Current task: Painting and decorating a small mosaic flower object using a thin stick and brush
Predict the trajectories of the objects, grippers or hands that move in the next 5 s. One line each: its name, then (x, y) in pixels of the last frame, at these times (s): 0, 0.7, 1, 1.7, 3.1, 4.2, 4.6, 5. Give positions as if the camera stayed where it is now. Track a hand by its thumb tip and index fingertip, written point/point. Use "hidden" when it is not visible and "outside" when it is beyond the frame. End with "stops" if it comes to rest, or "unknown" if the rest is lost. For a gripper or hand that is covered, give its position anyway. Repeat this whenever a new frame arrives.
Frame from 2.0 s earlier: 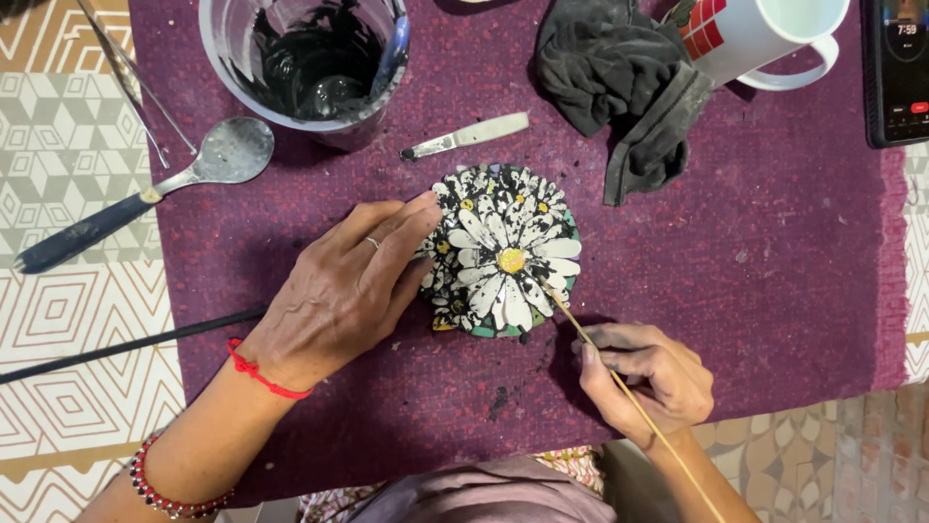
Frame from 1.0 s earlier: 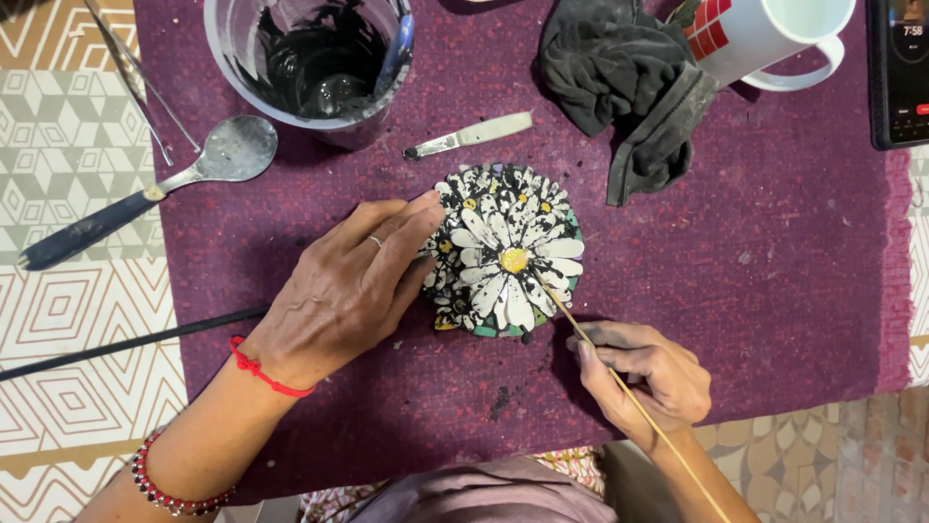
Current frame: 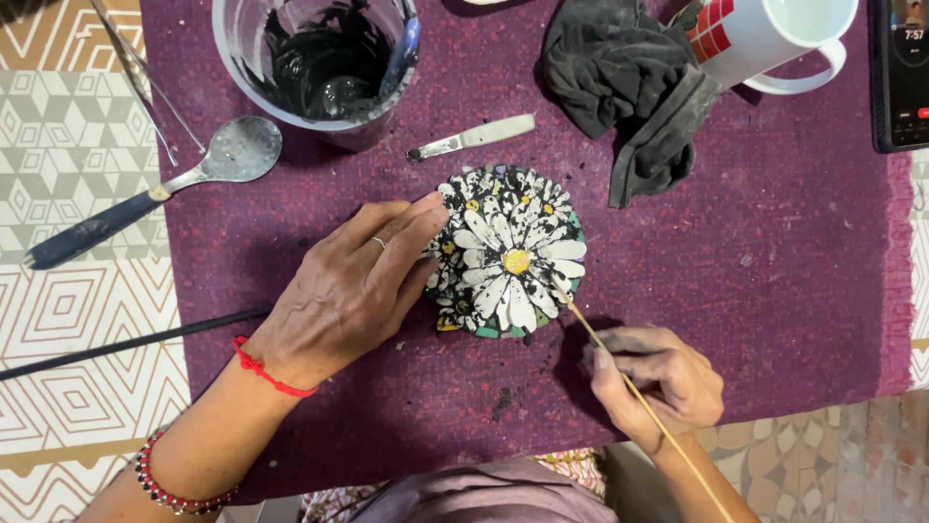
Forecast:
thin wooden skewer: (650, 411) (644, 405) (648, 405) (645, 394) (647, 396) (650, 397) (642, 385) (640, 381)
right hand: (598, 349)/(623, 379) (582, 344)/(610, 371) (585, 341)/(613, 372) (593, 338)/(611, 361) (595, 339)/(610, 361) (596, 338)/(615, 364) (596, 328)/(616, 355) (588, 332)/(610, 354)

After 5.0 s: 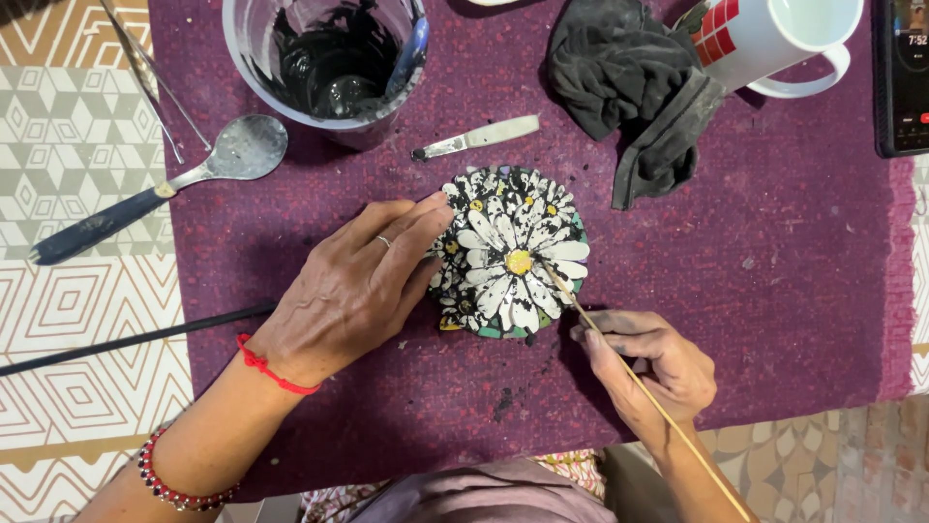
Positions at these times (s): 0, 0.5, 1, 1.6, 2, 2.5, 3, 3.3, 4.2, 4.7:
thin wooden skewer: (640, 384) (658, 387) (701, 323) (619, 264) (612, 203) (745, 260) (753, 334) (780, 226) (767, 228) (748, 226)
clear plastic cup of black paste with blue stirrer: (328, 61) (328, 61) (328, 61) (336, 47) (350, 49) (342, 49) stops
left hand: (436, 256)/(448, 211) (436, 256)/(445, 210) (432, 251)/(412, 239) (412, 126)/outside (419, 123)/outside (372, 161)/(130, 64) (411, 282)/(411, 257) (402, 281)/(410, 281) (389, 273)/(413, 278) (387, 275)/(411, 280)
right hand: (589, 334)/(611, 356) (600, 330)/(619, 350) (637, 259)/(675, 276) (537, 209)/(554, 207) (531, 148)/(571, 173) (655, 238)/(687, 239) (664, 294)/(709, 290) (686, 246)/(674, 225) (658, 240)/(648, 234) (648, 235)/(639, 230)

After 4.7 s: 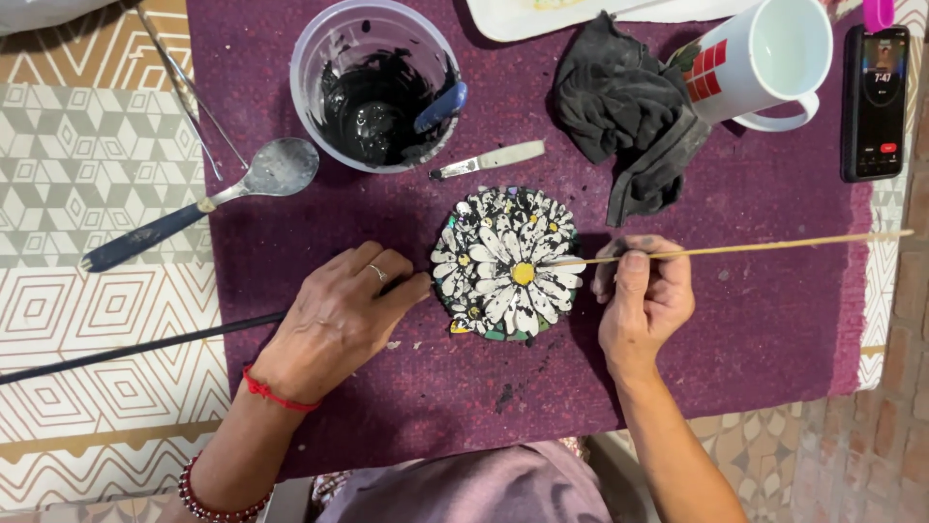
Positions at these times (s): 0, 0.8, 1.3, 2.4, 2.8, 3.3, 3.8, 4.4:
thin wooden skewer: (724, 248) (734, 252) (722, 248) (546, 411) (542, 404) stops
right hand: (638, 252)/(630, 245) (650, 251)/(642, 245) (640, 251)/(634, 244) (524, 352)/(538, 370) (519, 349)/(536, 369) (519, 351)/(534, 373) (519, 354)/(534, 373) (521, 344)/(536, 365)

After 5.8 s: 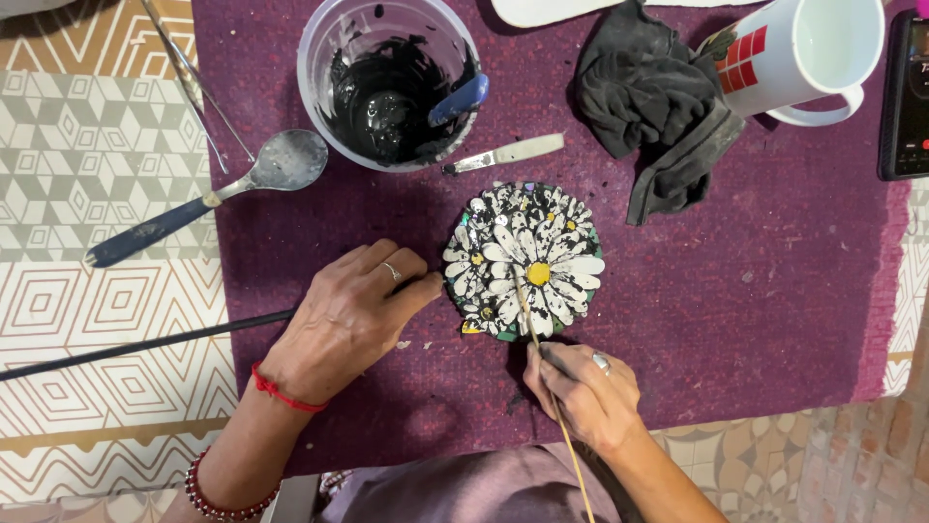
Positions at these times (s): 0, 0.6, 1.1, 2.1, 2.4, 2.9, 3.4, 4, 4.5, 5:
thin wooden skewer: (553, 398) (553, 399) (555, 400) (563, 408) (605, 414) (646, 157) (672, 140) stops
left hand: (412, 290)/(436, 285) (416, 286)/(436, 286) (422, 284)/(436, 285) (417, 283)/(436, 287) (421, 280)/(435, 288) (431, 283)/(428, 296) (425, 285)/(423, 299) (424, 284)/(427, 295) stops
right hand: (531, 347)/(546, 366) (525, 354)/(541, 368) (524, 352)/(539, 364) (535, 342)/(556, 367) (558, 352)/(555, 357) (604, 203)/(628, 156) (601, 204)/(623, 177) stops

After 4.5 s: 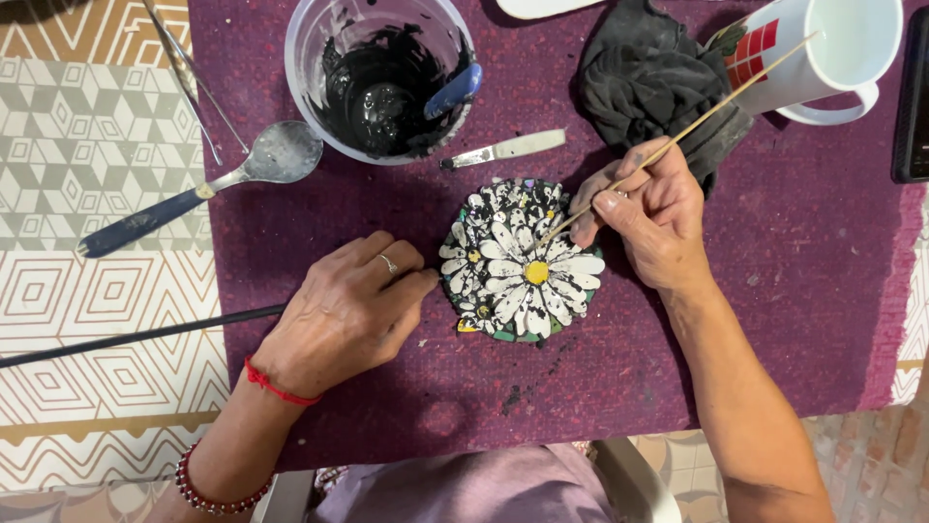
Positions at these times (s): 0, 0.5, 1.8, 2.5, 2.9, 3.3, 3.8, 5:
thin wooden skewer: (678, 138) (673, 137) (667, 152) (668, 150) (677, 146) (674, 148) (687, 139) (710, 286)
right hand: (604, 196)/(627, 170) (601, 200)/(625, 173) (594, 197)/(622, 174) (591, 199)/(622, 176) (599, 196)/(630, 174) (598, 199)/(630, 175) (599, 202)/(634, 182) (633, 275)/(664, 279)

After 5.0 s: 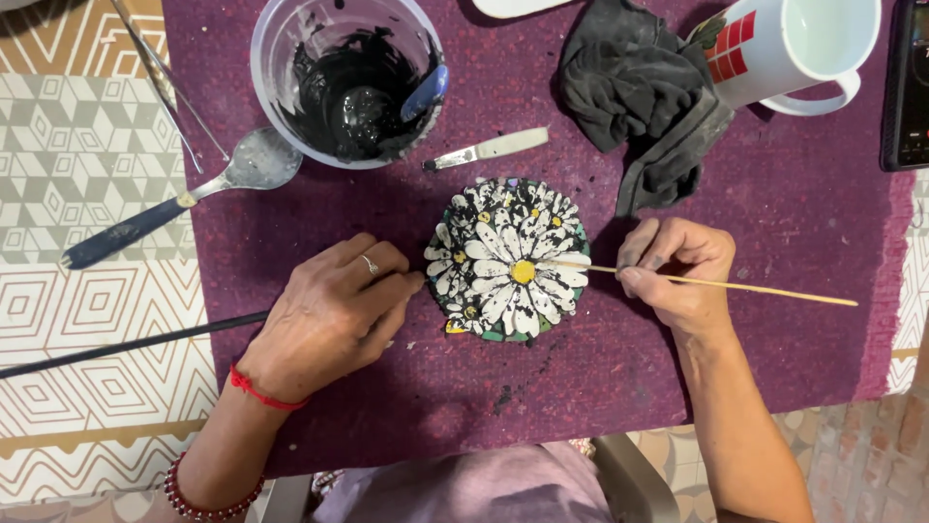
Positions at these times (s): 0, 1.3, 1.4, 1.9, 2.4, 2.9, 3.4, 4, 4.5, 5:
right hand: (620, 272)/(652, 275) (612, 270)/(648, 275) (617, 267)/(650, 273) (619, 273)/(652, 277) (621, 270)/(654, 274) (624, 270)/(658, 272) (623, 270)/(655, 273) (614, 252)/(643, 261) (615, 260)/(648, 266) (618, 263)/(650, 269)

